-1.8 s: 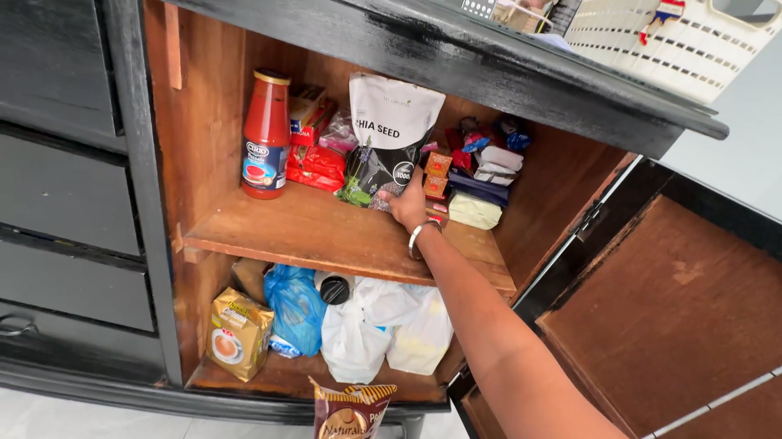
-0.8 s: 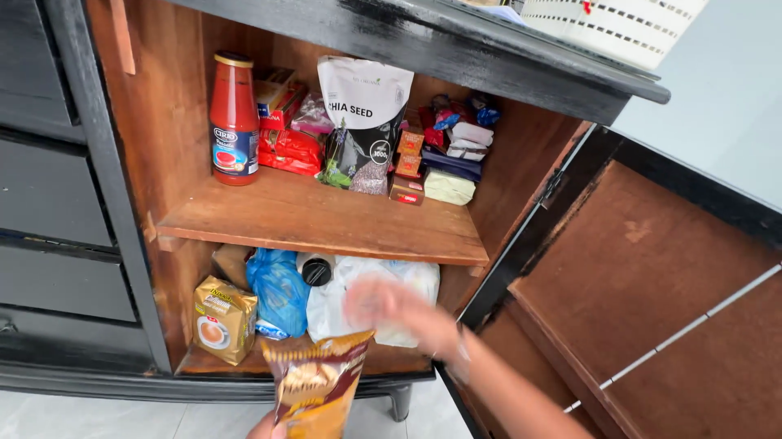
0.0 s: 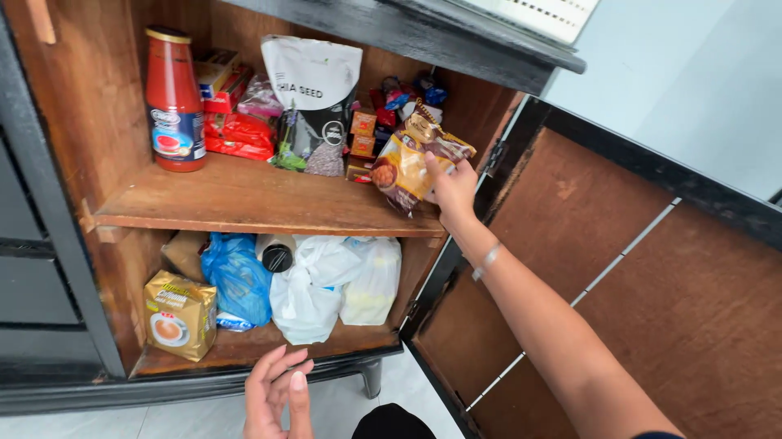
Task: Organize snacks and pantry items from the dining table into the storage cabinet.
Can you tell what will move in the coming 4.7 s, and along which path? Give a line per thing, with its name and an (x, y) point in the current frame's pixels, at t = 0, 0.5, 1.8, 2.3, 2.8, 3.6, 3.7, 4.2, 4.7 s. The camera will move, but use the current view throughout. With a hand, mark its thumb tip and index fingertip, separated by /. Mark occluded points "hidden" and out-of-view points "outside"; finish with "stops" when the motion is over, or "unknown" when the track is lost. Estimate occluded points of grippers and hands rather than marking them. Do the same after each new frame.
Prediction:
left hand: (300, 377)/(278, 352) (323, 363)/(315, 342) unknown
right hand: (427, 156)/(433, 157) (417, 180)/(447, 154) unknown

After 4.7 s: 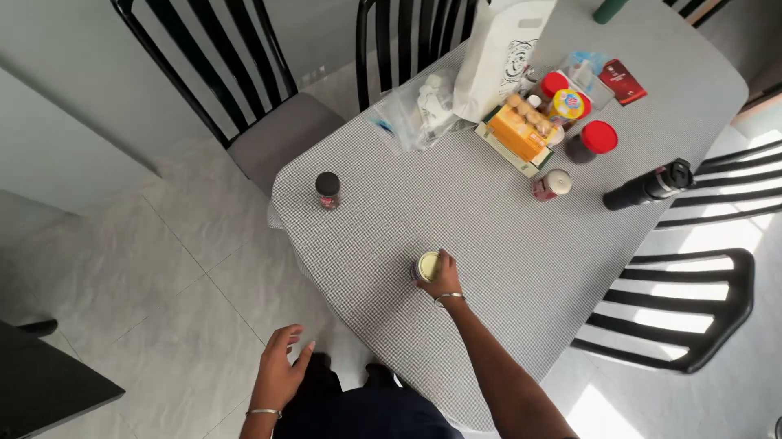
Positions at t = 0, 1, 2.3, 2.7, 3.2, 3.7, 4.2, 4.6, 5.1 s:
blue Hercules can: (426, 268) (399, 251) outside outside outside outside outside outside outside
Nescafe coffee jar: (328, 190) (326, 193) outside outside outside outside outside outside outside
left hand: (311, 345)/(301, 327) (334, 212)/(339, 191) outside outside outside outside outside outside outside
right hand: (415, 285)/(446, 249) (414, 254)/(434, 237) outside outside outside outside outside outside outside

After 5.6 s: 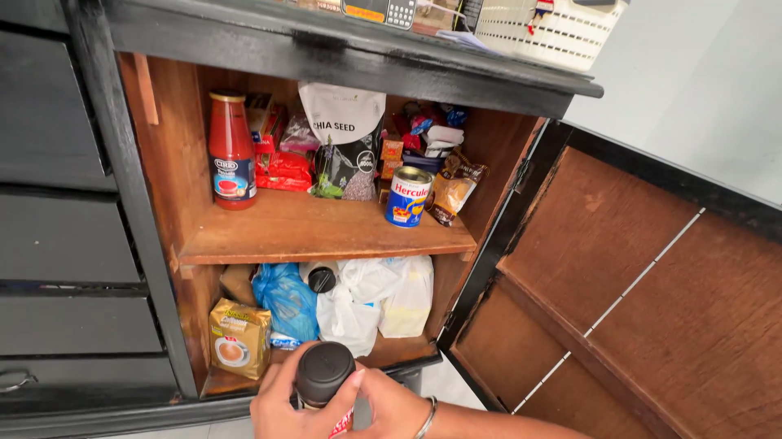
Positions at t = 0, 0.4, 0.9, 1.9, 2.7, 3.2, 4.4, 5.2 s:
Nescafe coffee jar: (326, 390) (355, 262) (337, 183) (335, 207) stops
gold coffee mix pack: (240, 339) (240, 339) (240, 339) (240, 339) (240, 339) (240, 339) (306, 427) (298, 417)
left hand: (349, 377)/(316, 346) (354, 377)/(308, 336) (357, 387)/(337, 347) (357, 384)/(344, 366) outside outside (290, 417)/(295, 406) (269, 429)/(268, 393)
right hand: outside/(312, 372) (349, 292)/(355, 246) (326, 199)/(337, 171) (385, 340)/(391, 329) outside (270, 359)/(290, 330) (326, 389)/(315, 384) (326, 410)/(312, 391)

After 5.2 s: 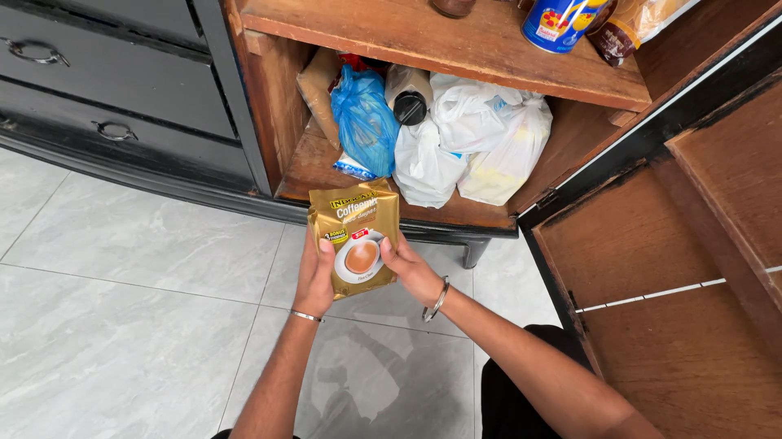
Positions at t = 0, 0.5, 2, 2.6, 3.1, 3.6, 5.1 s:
Nescafe coffee jar: (453, 6) (453, 6) (453, 6) (453, 6) (453, 6) (453, 6) outside
gold coffee mix pack: (356, 239) (360, 226) outside outside outside outside outside
left hand: (326, 240)/(331, 208) (305, 243)/(326, 212) (355, 273)/(359, 263) (359, 281)/(362, 270) (352, 281)/(355, 275) (364, 277)/(368, 275) (377, 280)/(378, 280)
right hand: (384, 242)/(373, 221) (395, 221)/(384, 200) outside outside outside outside outside

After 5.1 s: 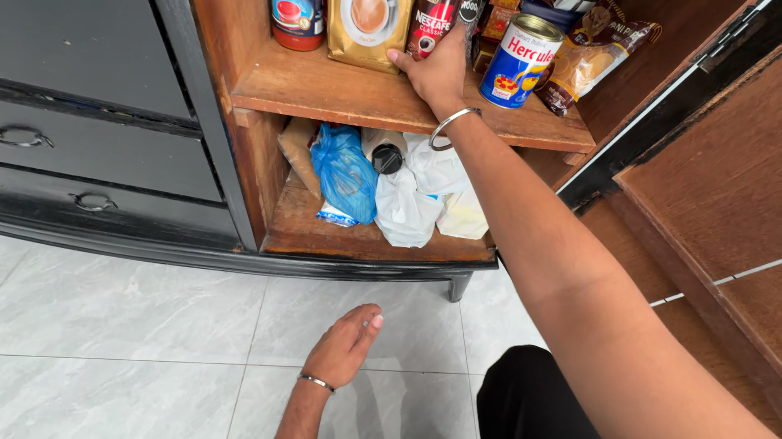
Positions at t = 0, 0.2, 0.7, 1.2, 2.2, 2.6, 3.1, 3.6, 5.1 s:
Nescafe coffee jar: (434, 24) (429, 54) (429, 54) (429, 54) (429, 54) (429, 54) hidden hidden hidden
black-capped seasoning powder bottle: (385, 151) (385, 151) (385, 151) (385, 136) (390, 183) (379, 267) (384, 281) (370, 290) (293, 292)
white plastic bag: (436, 165) (436, 165) (436, 165) (436, 165) (436, 165) (436, 165) (436, 165) (436, 165) (366, 307)
left hand: (379, 316)/(378, 316) (382, 315)/(380, 312) (376, 319)/(367, 313) (381, 333)/(372, 323) (366, 297)/(324, 250) (378, 304)/(351, 253) (411, 299)/(366, 283) (372, 285)/(376, 280) (297, 298)/(291, 280)
right hand: (391, 52)/(450, 20) (404, 46)/(467, 12) (364, 195)/(377, 178) (373, 137)/(394, 162) (456, 167)/(444, 198) (420, 217)/(445, 254) (400, 257)/(391, 235) (412, 215)/(426, 190) (388, 318)/(393, 292)

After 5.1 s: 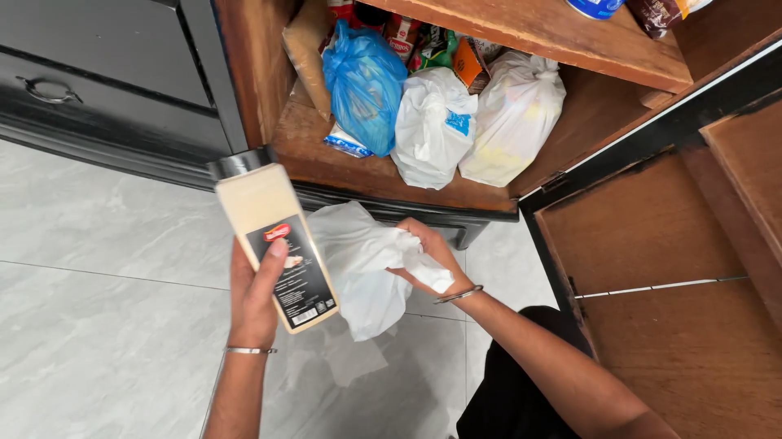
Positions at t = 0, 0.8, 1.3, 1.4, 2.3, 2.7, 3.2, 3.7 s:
black-capped seasoning powder bottle: (274, 240) (270, 240) (204, 263) (190, 262) (191, 317) (171, 308) (265, 300) (252, 296)
white plastic bag: (364, 266) (353, 301) (305, 325) (309, 321) (321, 301) stops
white plastic bag: (434, 128) (434, 128) (434, 128) (434, 128) (407, 244) (398, 281) (375, 298) (380, 304)
left hand: (282, 241)/(278, 218) (277, 241)/(274, 219) (208, 255)/(198, 230) (199, 267)/(182, 236) (207, 328)/(189, 304) (185, 324)/(174, 296) (272, 308)/(260, 290) (260, 301)/(250, 288)
right hand: (384, 268)/(392, 241) (332, 296)/(332, 261) (321, 328)/(304, 285) (334, 330)/(311, 283) unknown

